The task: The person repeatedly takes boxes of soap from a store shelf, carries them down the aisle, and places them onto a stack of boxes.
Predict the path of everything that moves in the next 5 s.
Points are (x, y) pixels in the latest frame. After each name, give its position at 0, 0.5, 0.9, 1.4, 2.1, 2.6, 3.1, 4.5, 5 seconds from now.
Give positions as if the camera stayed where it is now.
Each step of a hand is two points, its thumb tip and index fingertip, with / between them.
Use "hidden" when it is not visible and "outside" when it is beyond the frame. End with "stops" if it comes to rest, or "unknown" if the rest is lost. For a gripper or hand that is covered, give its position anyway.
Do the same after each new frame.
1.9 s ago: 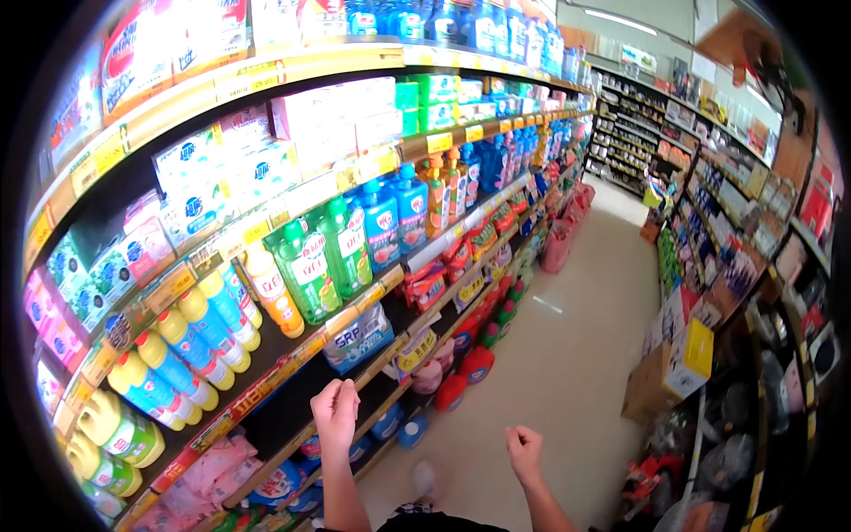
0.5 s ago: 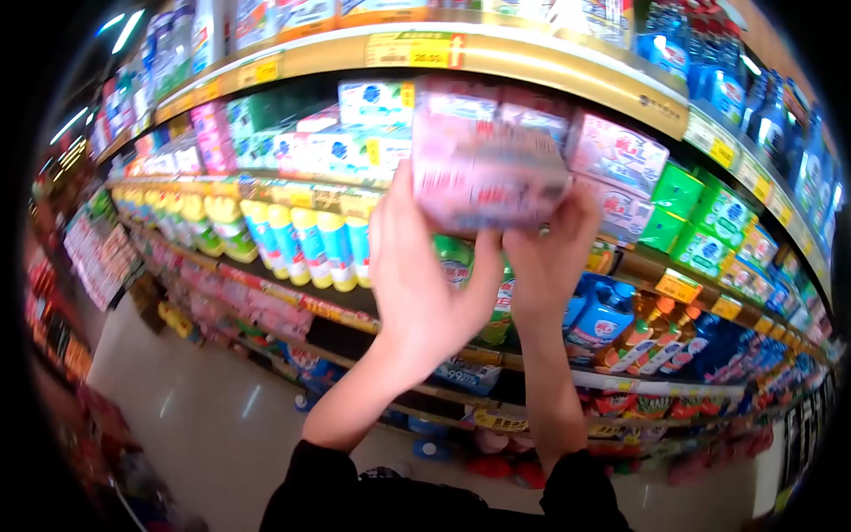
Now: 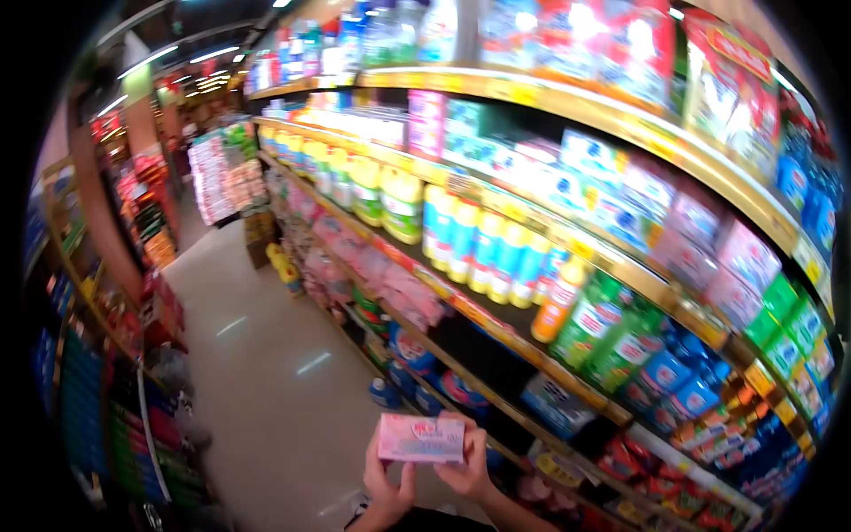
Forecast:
pink soap box: (422, 439) (238, 452) (200, 441) (188, 382) (181, 318) (157, 296) (167, 283) (167, 234) (163, 237)
left hand: (411, 462)/(383, 432) (243, 471)/(215, 452) (200, 456)/(182, 442) (186, 395)/(171, 387) (178, 326)/(167, 322) (153, 305)/(145, 301) (163, 292)/(157, 288) (164, 240)/(157, 238) (159, 242)/(155, 240)
right hand: (436, 462)/(461, 445) (256, 471)/(260, 448) (215, 457)/(218, 436) (200, 393)/(205, 376) (191, 321)/(194, 308) (163, 301)/(167, 290) (171, 287)/(176, 277) (172, 235)/(175, 228) (166, 239)/(170, 233)

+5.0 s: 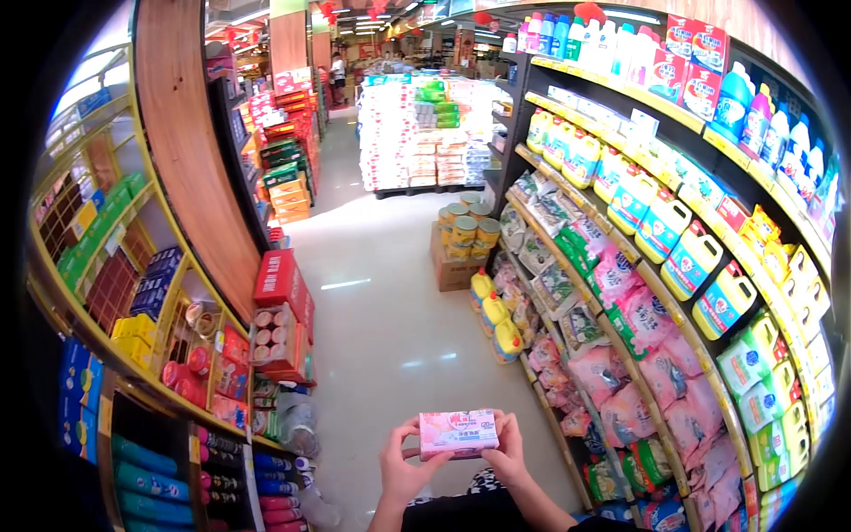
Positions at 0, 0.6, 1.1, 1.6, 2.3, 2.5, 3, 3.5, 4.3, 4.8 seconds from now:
pink soap box: (459, 434) (447, 327) (442, 272) (400, 229) (371, 198) (375, 187) (378, 158) (373, 149) (349, 129) (345, 126)
left hand: (451, 453)/(420, 430) (440, 347)/(415, 330) (442, 289)/(416, 279) (396, 241)/(378, 234) (365, 205)/(353, 199) (369, 194)/(357, 188) (374, 166)/(362, 160) (371, 153)/(359, 151) (346, 132)/(338, 130) (342, 130)/(335, 128)
right hand: (481, 451)/(495, 434) (469, 339)/(479, 322) (463, 280)/(467, 265) (417, 234)/(423, 222) (380, 203)/(389, 196) (384, 191)/(392, 185) (388, 160)/(394, 154) (383, 151)/(387, 146) (356, 132)/(360, 128) (350, 127)/(355, 124)

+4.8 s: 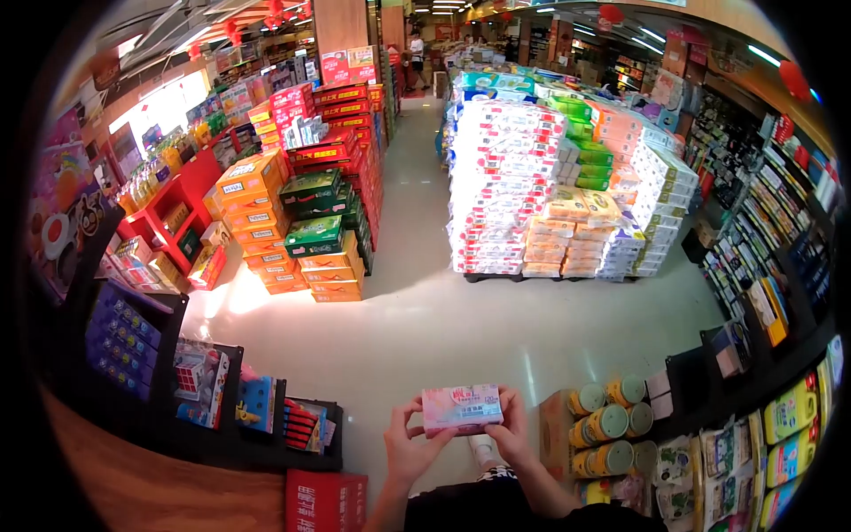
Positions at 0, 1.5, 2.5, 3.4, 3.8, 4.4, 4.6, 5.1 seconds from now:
pink soap box: (461, 408) (417, 190) (368, 159) (320, 147) (316, 149) (308, 138) (305, 142) (304, 163)
left hand: (451, 427)/(423, 405) (410, 187)/(394, 184) (366, 156)/(352, 157) (316, 144)/(307, 146) (311, 146)/(304, 147) (307, 135)/(298, 137) (301, 139)/(295, 141) (296, 160)/(294, 160)
right hand: (485, 425)/(501, 409) (427, 186)/(436, 179) (377, 152)/(382, 147) (325, 140)/(329, 136) (319, 143)/(324, 140) (317, 133)/(319, 129) (314, 137)/(316, 131) (307, 161)/(311, 154)

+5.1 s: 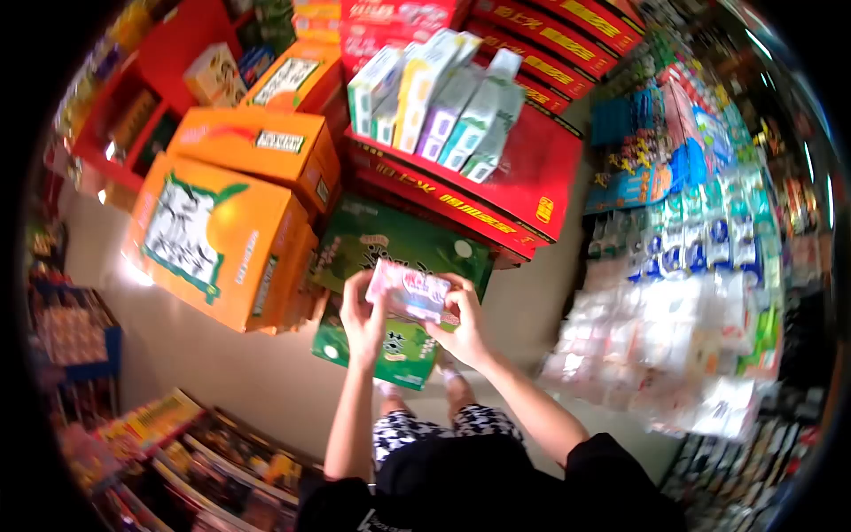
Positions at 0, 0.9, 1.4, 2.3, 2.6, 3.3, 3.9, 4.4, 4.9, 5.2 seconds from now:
pink soap box: (408, 291) (367, 208) (366, 209) (366, 209) hidden hidden hidden hidden hidden hidden
left hand: (384, 291)/(375, 277) (346, 209)/(335, 201) (349, 292)/(339, 272) (545, 476)/(541, 472) (577, 518)/(572, 516) outside outside outside outside outside
right hand: (427, 325)/(449, 306) (379, 233)/(392, 217) (412, 327)/(418, 309) (553, 505)/(552, 501) outside outside outside outside outside outside

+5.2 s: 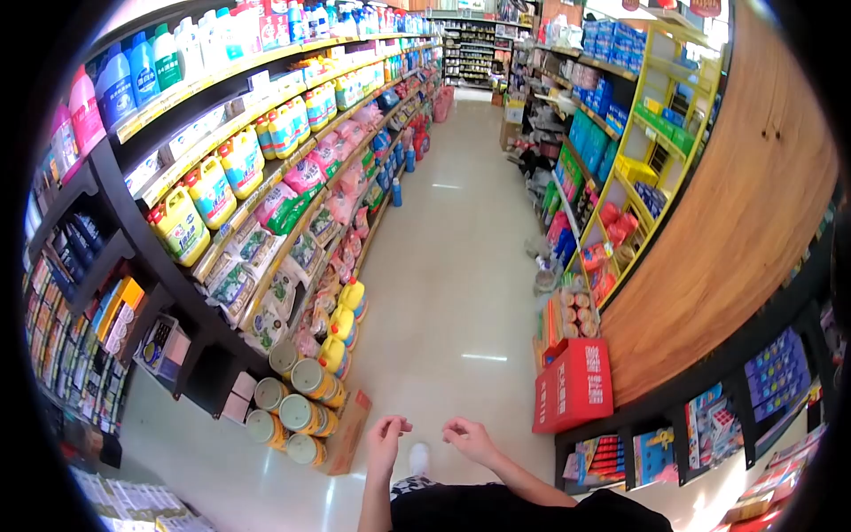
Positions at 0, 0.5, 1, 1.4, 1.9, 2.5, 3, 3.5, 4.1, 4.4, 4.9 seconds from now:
left hand: (398, 419)/(406, 421) (378, 364)/(385, 367) (419, 310)/(424, 313) (438, 286)/(442, 289) (395, 228)/(399, 230) (390, 204)/(393, 207) (413, 167)/(416, 170) (415, 162)/(418, 164) (412, 135)/(415, 138) (403, 134)/(405, 136) (411, 134)/(413, 136)
right hand: (447, 432)/(446, 431) (424, 376)/(423, 374) (464, 318)/(462, 318) (477, 296)/(475, 297) (434, 235)/(432, 236) (424, 201)/(423, 201) (444, 166)/(442, 167) (447, 161)/(446, 162) (434, 140)/(433, 141) (425, 139)/(424, 139) (428, 134)/(427, 136)

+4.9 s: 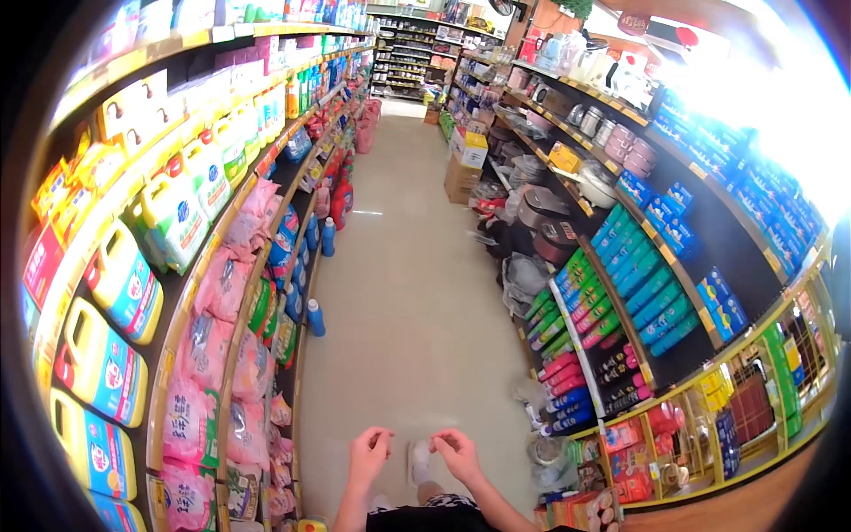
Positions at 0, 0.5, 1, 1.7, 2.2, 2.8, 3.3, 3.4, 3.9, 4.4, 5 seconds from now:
left hand: (386, 433)/(392, 437) (415, 331)/(419, 334) (376, 276)/(381, 279) (352, 215)/(356, 219) (369, 181)/(372, 184) (377, 152)/(380, 154) (360, 133)/(362, 135) (357, 133)/(360, 135) (366, 127)/(367, 129) (360, 94)/(359, 95) (331, 45)/(330, 40)
right hand: (437, 439)/(433, 438) (437, 328)/(434, 327) (394, 278)/(391, 279) (376, 223)/(375, 225) (402, 188)/(400, 189) (404, 168)/(402, 169) (386, 148)/(385, 149) (384, 148)/(383, 150) (398, 140)/(397, 141) (400, 107)/(399, 108) (348, 62)/(347, 58)

